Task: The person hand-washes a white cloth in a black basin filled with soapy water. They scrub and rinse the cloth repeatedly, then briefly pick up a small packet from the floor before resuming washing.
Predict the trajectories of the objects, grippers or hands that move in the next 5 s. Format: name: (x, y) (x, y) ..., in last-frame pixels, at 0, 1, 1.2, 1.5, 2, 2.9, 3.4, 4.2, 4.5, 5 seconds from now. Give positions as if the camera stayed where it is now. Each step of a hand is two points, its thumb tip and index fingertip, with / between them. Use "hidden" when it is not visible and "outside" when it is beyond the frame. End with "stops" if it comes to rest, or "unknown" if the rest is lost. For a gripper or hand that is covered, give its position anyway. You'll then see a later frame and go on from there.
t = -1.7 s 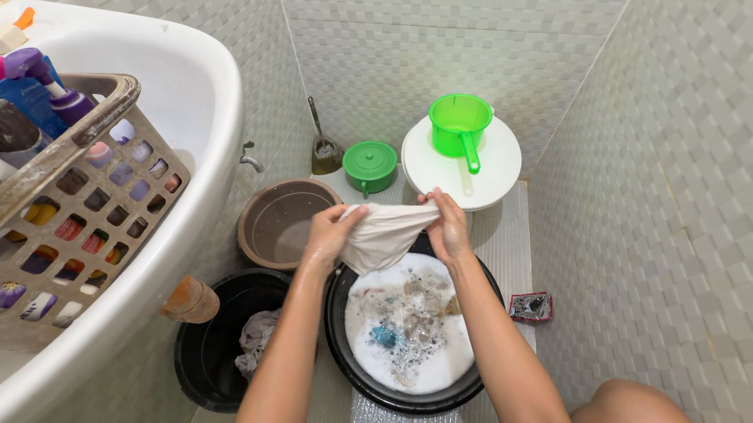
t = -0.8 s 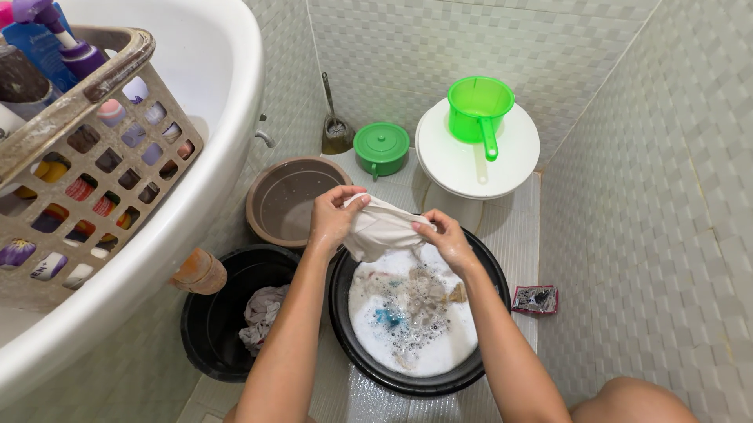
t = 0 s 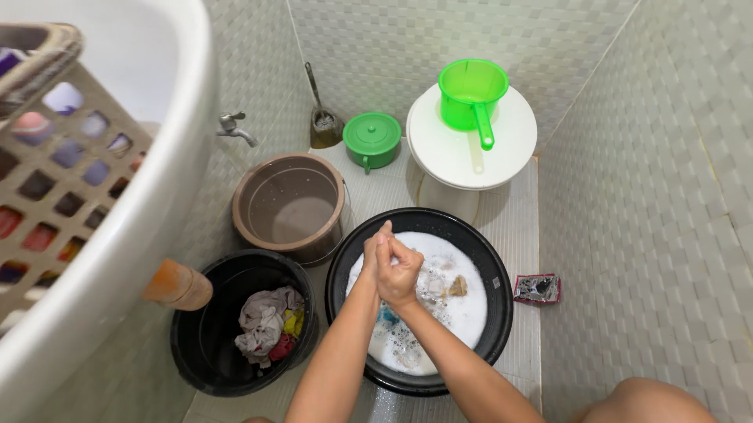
white cloth: hidden (401, 286) (411, 260) (410, 293) (404, 242) (412, 249) (405, 239) (396, 233) (401, 245) (391, 245)
left hand: (392, 221)/(401, 230) (374, 265)/(375, 268) (382, 243)/(397, 247) (402, 228)/(413, 233) (398, 222)/(406, 225) (403, 233)/(400, 215) (381, 216)/(393, 226) (394, 210)/(400, 228) (404, 213)/(409, 228) (393, 196)/(397, 209)
right hand: (386, 227)/(388, 247) (430, 279)/(424, 282) (449, 237)/(427, 239) (406, 222)/(404, 241) (410, 223)/(405, 212) (406, 224)/(409, 227) (416, 204)/(421, 190) (387, 223)/(386, 234) (416, 210)/(402, 242) (413, 219)/(399, 222)

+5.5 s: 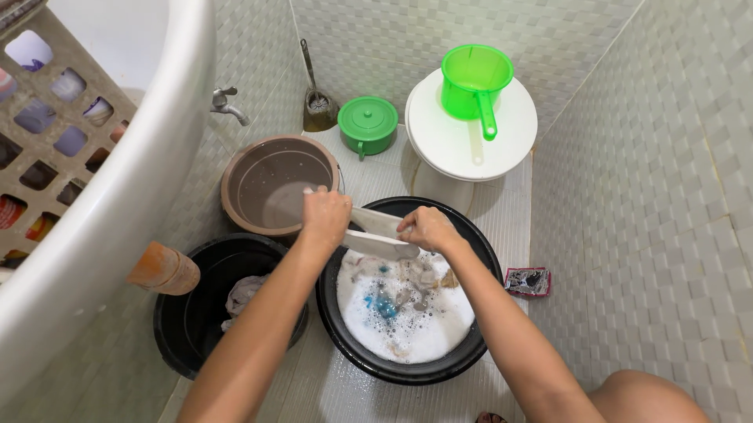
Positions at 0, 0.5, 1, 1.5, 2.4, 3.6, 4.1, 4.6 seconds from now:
white cloth: (379, 235) (396, 280) (396, 308) (390, 260) (398, 255) (399, 225) (419, 190) hidden
left hand: (339, 210)/(338, 212) (366, 278)/(369, 274) (382, 305)/(376, 305) (374, 234)/(395, 238) (400, 202)/(409, 211) (389, 199)/(389, 187) (413, 216)/(409, 211) (390, 198)/(392, 217)
right hand: (404, 235)/(403, 233) (421, 265)/(415, 269) (409, 297)/(411, 294) (392, 239)/(385, 253) (398, 192)/(409, 197) (398, 210)/(392, 207) (435, 171)/(446, 145) (376, 215)/(386, 234)

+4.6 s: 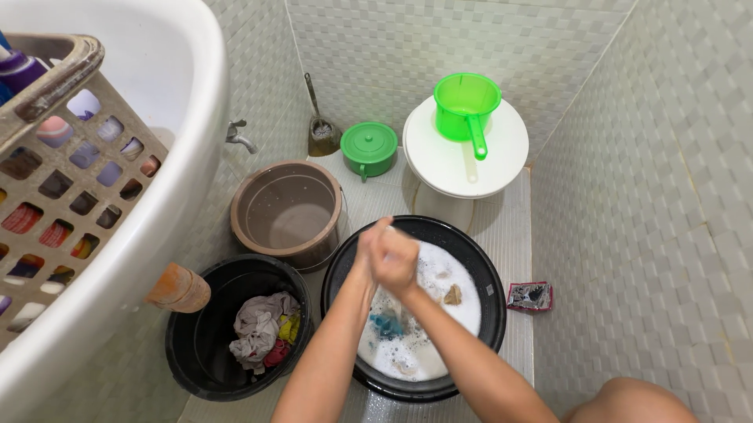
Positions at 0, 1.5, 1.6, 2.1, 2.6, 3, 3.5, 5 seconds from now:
white cloth: hidden (390, 246) (392, 252) (398, 259) (416, 269) (406, 271) (399, 262) (381, 236)
pink and silver foil packet: (529, 296) (529, 296) (529, 296) (529, 296) (529, 296) (520, 283) (513, 253) (410, 259)
left hand: (390, 215)/(392, 233) (388, 217)/(390, 222) (377, 204)/(385, 215) (388, 233)/(381, 234) (416, 247)/(418, 253) (399, 260)/(406, 259) (392, 245)/(396, 238) (398, 241)/(399, 238)
right hand: (375, 231)/(385, 248) (417, 201)/(415, 214) (417, 212)/(413, 228) (423, 238)/(421, 244) (504, 271)/(509, 265) (504, 279)/(517, 275) (510, 257)/(511, 250) (418, 262)/(415, 244)

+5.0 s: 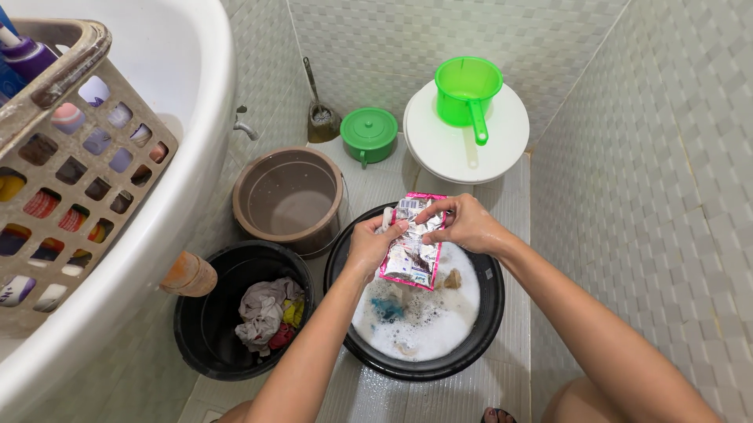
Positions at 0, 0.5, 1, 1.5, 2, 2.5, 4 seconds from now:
white cloth: (387, 219) (383, 215) (388, 219) (387, 216) (381, 236) (399, 271) (397, 312)
pink and silver foil packet: (415, 242) (406, 245) (410, 254) (409, 252) (463, 218) (529, 247) (530, 277)
left hand: (405, 224)/(405, 221) (396, 213)/(400, 215) (410, 223)/(409, 223) (403, 216)/(400, 212) (382, 240)/(376, 214) (392, 273)/(390, 244) (385, 304)/(384, 312)
right hand: (425, 244)/(421, 227) (413, 241)/(411, 231) (413, 251)/(412, 242) (413, 256)/(409, 243) (469, 225)/(466, 222) (523, 252)/(526, 245) (407, 290)/(415, 286)

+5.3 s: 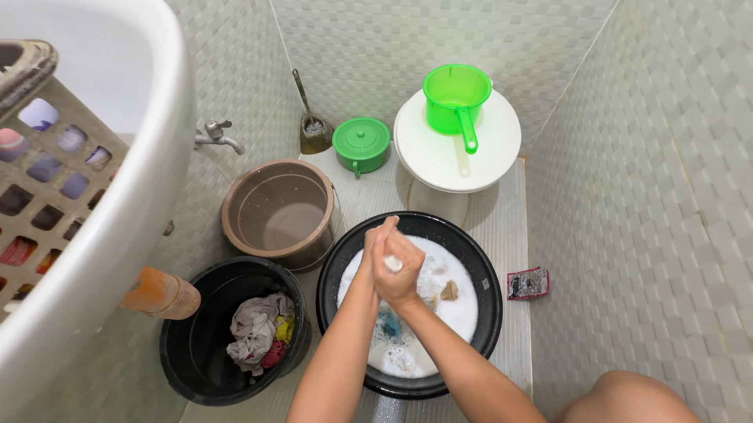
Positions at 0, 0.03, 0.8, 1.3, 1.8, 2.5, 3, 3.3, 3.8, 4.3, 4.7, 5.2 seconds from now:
white cloth: (393, 262) (395, 262) (389, 240) (396, 232) (375, 251) (382, 248) (379, 230) (395, 231) (385, 229) (388, 230) (386, 230) (395, 234)
left hand: (397, 217)/(399, 234) (396, 218)/(399, 233) (354, 198)/(357, 200) (364, 208)/(378, 218) (382, 211)/(380, 231) (378, 206)/(385, 223) (369, 201)/(371, 194) (396, 220)/(398, 219) (350, 196)/(371, 208) (389, 214)/(392, 231) (385, 215)/(398, 227) (403, 222)/(401, 229)
right hand: (388, 223)/(393, 241) (390, 220)/(393, 238) (417, 221)/(418, 228) (409, 208)/(412, 217) (366, 226)/(374, 242) (372, 218)/(382, 241) (398, 216)/(391, 219) (405, 192)/(400, 199) (418, 213)/(422, 220) (366, 226)/(377, 251) (373, 216)/(384, 240) (394, 189)/(402, 196)

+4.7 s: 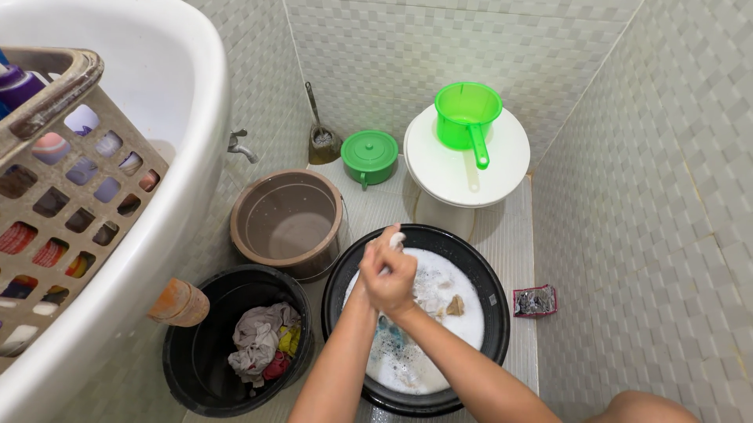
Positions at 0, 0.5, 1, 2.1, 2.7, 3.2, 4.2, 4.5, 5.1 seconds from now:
white cloth: (395, 243) (405, 247) (397, 246) (398, 260) (391, 247) (401, 260) (416, 233) (388, 235) (397, 246)
left hand: (393, 229)/(405, 241) (414, 236)/(410, 243) (350, 206)/(373, 211) (392, 212)/(396, 240) (335, 192)/(352, 188) (394, 237)/(400, 244) (417, 233)/(412, 243) (372, 184)/(384, 190) (388, 224)/(397, 232)
right hand: (385, 229)/(395, 253) (405, 204)/(412, 211) (443, 233)/(422, 229) (414, 201)/(413, 218) (442, 247)/(431, 246) (405, 223)/(406, 245) (432, 182)/(426, 197) (401, 264)/(398, 247) (392, 230)/(389, 247)

